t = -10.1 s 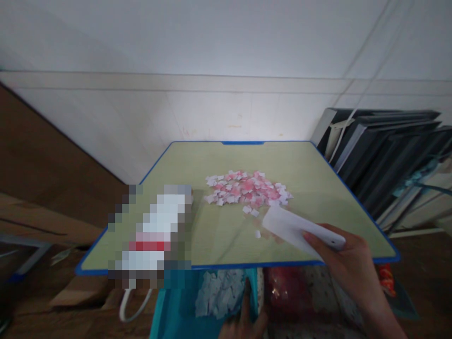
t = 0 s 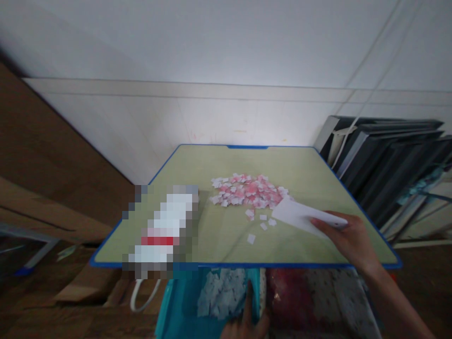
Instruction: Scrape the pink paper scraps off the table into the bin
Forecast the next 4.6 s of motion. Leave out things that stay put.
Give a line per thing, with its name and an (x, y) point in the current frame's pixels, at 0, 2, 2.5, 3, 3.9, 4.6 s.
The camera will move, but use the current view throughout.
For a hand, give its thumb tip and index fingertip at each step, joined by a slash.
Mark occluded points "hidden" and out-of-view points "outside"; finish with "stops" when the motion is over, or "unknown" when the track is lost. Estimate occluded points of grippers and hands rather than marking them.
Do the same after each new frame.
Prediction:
white plastic scraper: (305, 218) (225, 270) (286, 214) (275, 213) (266, 228) (326, 250)
right hand: (312, 220)/(309, 224) (232, 275)/(221, 273) (294, 217)/(290, 217) (282, 215)/(276, 213) (272, 230)/(268, 234) (337, 253)/(335, 256)

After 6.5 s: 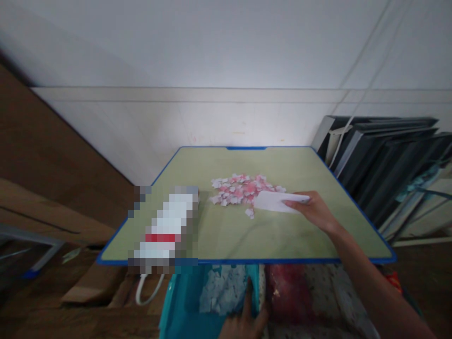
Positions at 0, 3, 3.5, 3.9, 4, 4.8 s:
white plastic scraper: (278, 202) (290, 211) (280, 209) (279, 213) (276, 215) (272, 222)
right hand: (287, 204)/(286, 207) (293, 213)/(291, 214) (286, 212)/(283, 212) (287, 215)/(281, 215) (283, 218)/(278, 219) (278, 224)/(273, 224)

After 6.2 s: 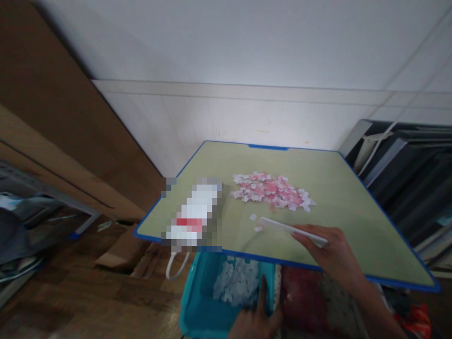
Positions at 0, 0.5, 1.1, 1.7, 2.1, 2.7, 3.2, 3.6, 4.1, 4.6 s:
white plastic scraper: (291, 231) (308, 232) (299, 240) (298, 246) (282, 216) (271, 242) (300, 205) (306, 223) (320, 222) (336, 258)
left hand: (272, 325)/(287, 297) (275, 329)/(286, 299) (271, 323)/(286, 299) (271, 328)/(286, 297) (270, 330)/(287, 297) (274, 330)/(287, 297) (267, 326)/(285, 298) (264, 328)/(285, 295) outside/(282, 299) outside/(283, 297)
right hand: (298, 234)/(289, 232) (313, 236)/(305, 234) (305, 246)/(295, 245) (305, 249)/(299, 253) (290, 224)/(285, 224) (276, 244)/(270, 248) (309, 211)/(303, 208) (313, 226)/(303, 224) (327, 225)/(318, 223) (349, 262)/(333, 258)

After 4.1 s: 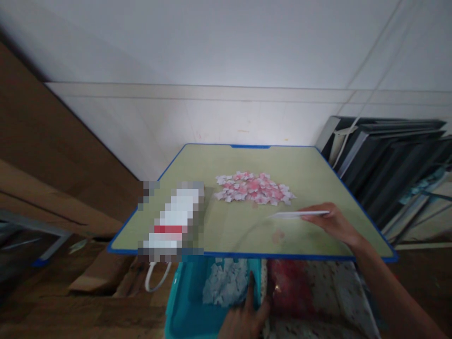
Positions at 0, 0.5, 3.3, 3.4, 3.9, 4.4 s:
white plastic scraper: (298, 215) (312, 246) (319, 221) (320, 224) (320, 223) (329, 221)
left hand: outside/(270, 293) outside/(271, 290) (246, 322)/(267, 300) (245, 322)/(267, 297) (256, 325)/(267, 295) (257, 328)/(266, 301)
right hand: (304, 217)/(297, 216) (323, 248)/(310, 246) (327, 220)/(333, 226) (329, 223)/(335, 230) (329, 226)/(326, 229) (338, 222)/(335, 223)

